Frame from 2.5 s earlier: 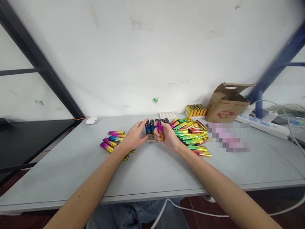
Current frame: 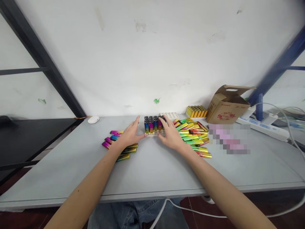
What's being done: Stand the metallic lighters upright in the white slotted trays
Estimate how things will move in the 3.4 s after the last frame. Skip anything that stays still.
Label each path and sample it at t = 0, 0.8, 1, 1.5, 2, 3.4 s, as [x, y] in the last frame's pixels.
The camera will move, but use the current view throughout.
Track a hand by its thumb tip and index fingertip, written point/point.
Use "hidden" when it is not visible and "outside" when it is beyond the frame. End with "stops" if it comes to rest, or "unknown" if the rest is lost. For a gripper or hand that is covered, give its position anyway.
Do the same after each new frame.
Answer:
purple-gold metallic lighter: [118, 135] [130, 130] [133, 129] [134, 129] [134, 119] [164, 128]
left hand: [148, 134]/[139, 116] [142, 136]/[141, 131] [134, 140]/[137, 137] [132, 133]/[133, 130] [133, 122]/[132, 114] [147, 128]/[150, 124]
right hand: [158, 133]/[159, 119] [159, 133]/[159, 119] [159, 133]/[159, 119] [159, 133]/[159, 119] [159, 133]/[158, 119] [161, 126]/[160, 126]

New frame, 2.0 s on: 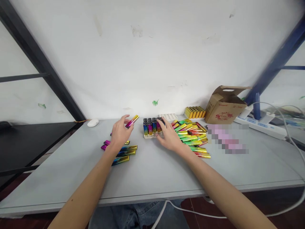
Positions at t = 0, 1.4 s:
purple-gold metallic lighter: [132, 122] [161, 130]
left hand: [132, 124]/[131, 117] [145, 130]/[149, 126]
right hand: [157, 134]/[157, 120] [160, 127]/[158, 128]

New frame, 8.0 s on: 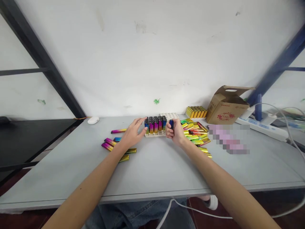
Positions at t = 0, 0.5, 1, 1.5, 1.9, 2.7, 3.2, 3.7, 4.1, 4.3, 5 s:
blue-gold metallic lighter: [172, 126] [168, 129] [168, 126] [164, 126] [163, 125] [161, 127] stops
purple-gold metallic lighter: [119, 131] [119, 131] [119, 131] [119, 131] [119, 131] [128, 131] [133, 130] [140, 121] [153, 129] [157, 128] [171, 126]
left hand: [146, 128]/[147, 118] [145, 127]/[146, 119] [144, 127]/[145, 119] [144, 128]/[145, 119] [145, 129]/[146, 119] [127, 128]/[124, 125] [130, 132]/[132, 131] [140, 121]/[137, 115] [155, 134]/[152, 124] [151, 131]/[148, 119] [141, 124]/[144, 121]
right hand: [171, 120]/[171, 125] [167, 124]/[167, 128] [168, 118]/[164, 121] [163, 126]/[160, 122] [164, 126]/[162, 121] [163, 128]/[160, 121] [162, 129]/[160, 121] [158, 131]/[157, 120] [154, 136]/[151, 127] [156, 132]/[154, 131] [173, 114]/[169, 125]

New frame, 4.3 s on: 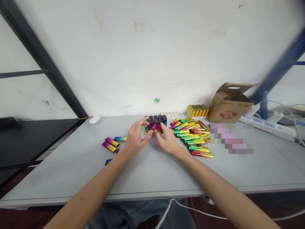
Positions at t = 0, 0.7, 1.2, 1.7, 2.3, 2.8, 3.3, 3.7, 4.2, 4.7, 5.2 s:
purple-gold metallic lighter: [157, 127] [171, 125] [172, 125] [169, 128] [165, 128] [166, 123] [166, 125] [165, 125] [165, 125] [165, 125] hidden
blue-gold metallic lighter: [121, 139] [121, 139] [121, 139] [121, 139] [121, 139] [121, 139] [121, 139] [121, 139] [122, 136] [131, 138] [136, 131]
left hand: [151, 130]/[148, 118] [140, 123]/[144, 120] [140, 123]/[145, 122] [140, 123]/[145, 123] [141, 124]/[145, 124] [142, 124]/[145, 125] [139, 123]/[143, 124] [120, 114]/[130, 120] [137, 140]/[136, 130] [134, 146]/[130, 134] [136, 139]/[140, 124]
right hand: [155, 131]/[154, 130] [173, 113]/[169, 124] [171, 119]/[171, 126] [168, 122]/[167, 128] [165, 121]/[163, 128] [165, 120]/[164, 117] [166, 124]/[166, 119] [167, 124]/[167, 119] [168, 124]/[167, 119] [168, 124]/[165, 120] [166, 125]/[162, 122]

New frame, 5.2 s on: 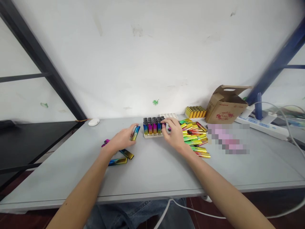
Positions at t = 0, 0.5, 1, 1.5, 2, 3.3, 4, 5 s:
blue-gold metallic lighter: [135, 133] [142, 123] [160, 130] [164, 130] [164, 129] [164, 132] [154, 131] [146, 130]
left hand: [135, 141]/[139, 125] [140, 128]/[139, 123] [155, 140]/[155, 135] [148, 134]/[149, 137] [148, 135]/[148, 138] [148, 136]/[150, 139] [150, 135]/[150, 132] [147, 135]/[143, 137]
right hand: [164, 126]/[161, 124] [151, 135]/[150, 127] [159, 126]/[159, 130] [162, 128]/[159, 126] [163, 124]/[161, 130] [163, 126]/[162, 133] [153, 132]/[149, 128] [155, 132]/[152, 130]

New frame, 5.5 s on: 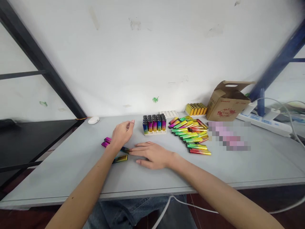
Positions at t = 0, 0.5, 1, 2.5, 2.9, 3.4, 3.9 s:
blue-gold metallic lighter: [127, 151] [151, 142] [158, 134] [159, 132] [155, 130] stops
left hand: [134, 121]/[134, 127] [135, 123]/[136, 129] [135, 123]/[137, 129] [138, 124]/[139, 130] [137, 124]/[139, 130] [138, 125]/[139, 129] [141, 136]/[134, 133]
right hand: [138, 161]/[129, 154] [148, 145]/[147, 141] [155, 123]/[151, 128] [159, 123]/[156, 131] [152, 126]/[148, 125] [152, 130]/[151, 126] [153, 129]/[153, 124]

